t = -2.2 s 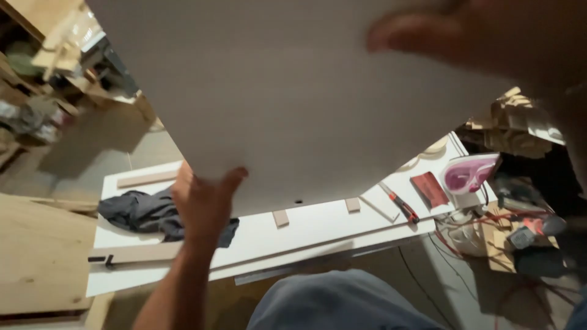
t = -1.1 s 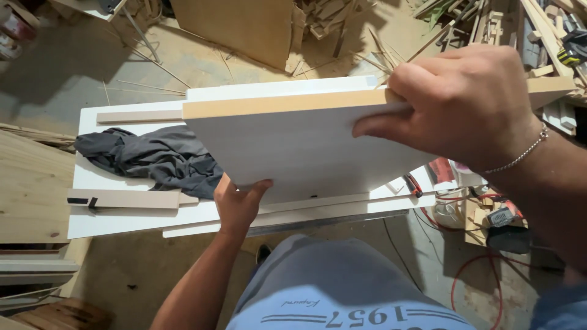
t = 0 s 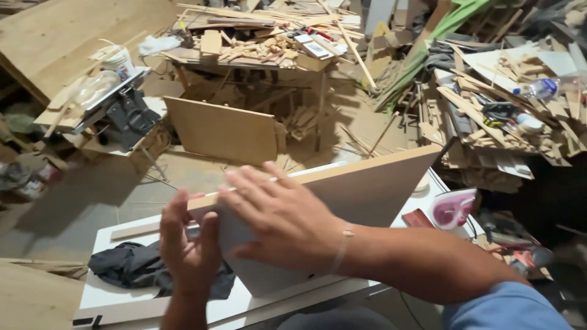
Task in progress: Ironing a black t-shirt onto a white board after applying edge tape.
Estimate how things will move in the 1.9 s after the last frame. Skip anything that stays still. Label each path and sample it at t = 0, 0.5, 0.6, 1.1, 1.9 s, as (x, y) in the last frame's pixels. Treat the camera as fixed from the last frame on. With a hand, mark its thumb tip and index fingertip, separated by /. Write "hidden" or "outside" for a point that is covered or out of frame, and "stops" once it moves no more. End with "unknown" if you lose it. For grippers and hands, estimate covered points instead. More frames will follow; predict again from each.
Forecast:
white board panel: (335, 206) (336, 199) (343, 203) (361, 206) (370, 204)
left hand: (209, 212)/(203, 197) (298, 189)/(279, 174) (320, 187)/(301, 170) (353, 181)/(337, 166) (354, 178)/(337, 162)
right hand: (236, 258)/(220, 189) outside outside/(576, 311) (442, 163)/(441, 151) (456, 164)/(451, 147)

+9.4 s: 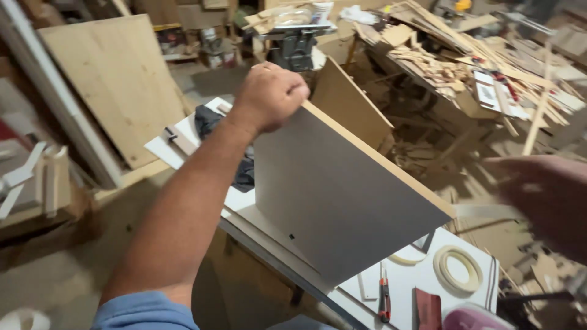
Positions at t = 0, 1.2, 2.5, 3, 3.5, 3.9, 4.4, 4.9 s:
white board panel: (330, 188) (284, 111) (261, 108) (307, 144) (309, 148) (309, 144) (293, 122) (281, 88)
strip of white edge tape: (486, 213) (423, 227) hidden (378, 234) (385, 226) (386, 235) (353, 199) (226, 101)
left hand: (301, 89)/(302, 96) (236, 75)/(247, 71) (250, 75)/(254, 72) (256, 107)/(267, 88) (251, 110)/(267, 96) (253, 102)/(264, 94) (260, 79)/(263, 75) (245, 65)/(255, 64)
right hand: (502, 193)/(489, 169) (431, 209)/(438, 196) (336, 121)/(351, 114) (439, 194)/(443, 195) (430, 196)/(438, 192) (428, 188)/(435, 187) (381, 164)/(381, 168) (264, 90)/(267, 87)

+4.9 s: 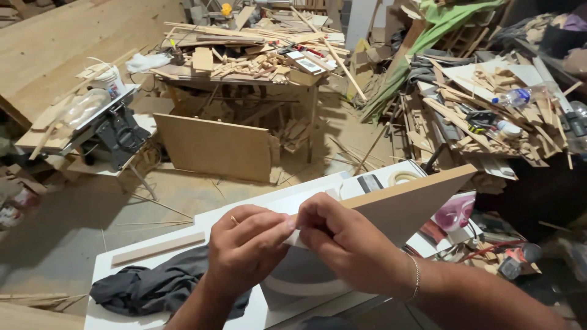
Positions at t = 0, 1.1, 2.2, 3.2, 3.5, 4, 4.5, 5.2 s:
white board panel: (367, 225) (340, 238) (341, 234) (338, 240) (342, 240) (336, 237) (333, 234) (330, 245)
strip of white edge tape: (303, 288) (346, 187) (349, 172) (360, 162) (354, 186) (349, 184) (343, 191) (347, 199)
left hand: (288, 236)/(294, 224) (238, 211)/(243, 229) (233, 206)/(240, 214) (236, 209)/(242, 202) (238, 224)/(242, 216) (245, 223)/(241, 219) (239, 223)/(236, 219) (246, 234)/(246, 232)
right hand: (304, 233)/(304, 228) (460, 153)/(467, 161) (482, 146)/(483, 157) (480, 173)/(484, 167) (476, 185)/(479, 187) (472, 193)/(466, 190) (451, 172)/(448, 168) (342, 217)/(344, 198)

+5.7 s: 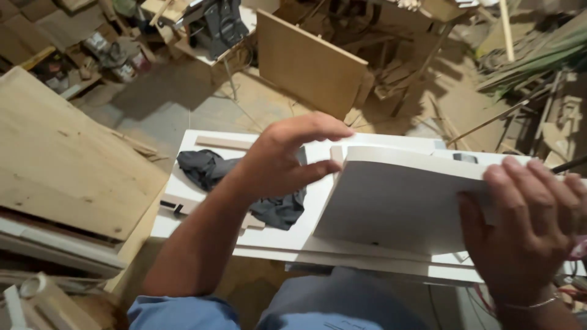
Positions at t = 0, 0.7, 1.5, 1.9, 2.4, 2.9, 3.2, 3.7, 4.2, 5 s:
white board panel: (417, 202) (409, 191) (412, 191) (416, 192) (459, 214) (509, 246) (524, 263) (539, 280) stops
strip of white edge tape: (449, 166) (449, 176) (445, 181) (460, 173) (481, 170) (528, 170) (539, 172) outside stops
black t-shirt cloth: (266, 197) (261, 177) (263, 170) (266, 172) (255, 170) (354, 60) (517, 123) (502, 125) outside outside
left hand: (339, 164)/(347, 139) (286, 189)/(288, 190) (284, 197)/(276, 184) (260, 174)/(253, 180) (246, 135)/(237, 140) outside (509, 39)/(482, 73) (504, 64)/(500, 85) (508, 113)/(497, 109) (498, 128)/(499, 124)
right hand: (460, 194)/(490, 170) (470, 190)/(499, 170) (466, 191)/(499, 172) (454, 182)/(487, 168) (462, 191)/(493, 169) (469, 200)/(498, 166) (469, 209)/(501, 170) (501, 138)/(536, 61) outside outside

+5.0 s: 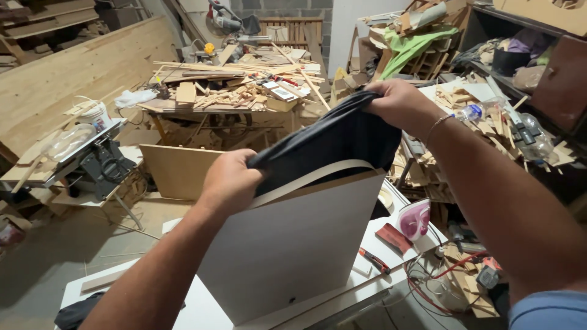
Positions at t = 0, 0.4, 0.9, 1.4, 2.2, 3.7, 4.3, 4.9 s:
black t-shirt cloth: (330, 142) (308, 148) (304, 159) (325, 184) (303, 185) (277, 220) (281, 225) (283, 224)
left hand: (263, 173)/(265, 170) (227, 155)/(235, 144) (237, 150)/(244, 147) (283, 195)/(278, 186) (263, 193)/(253, 175) (200, 225)/(189, 223) (187, 233)/(173, 229) (180, 234)/(169, 231)
right hand: (360, 114)/(356, 110) (358, 125)/(360, 122) (361, 178)/(362, 164) (367, 188)/(355, 166) (317, 214)/(340, 164) (366, 181)/(366, 168) (381, 176)/(377, 167) (395, 181)/(394, 177)

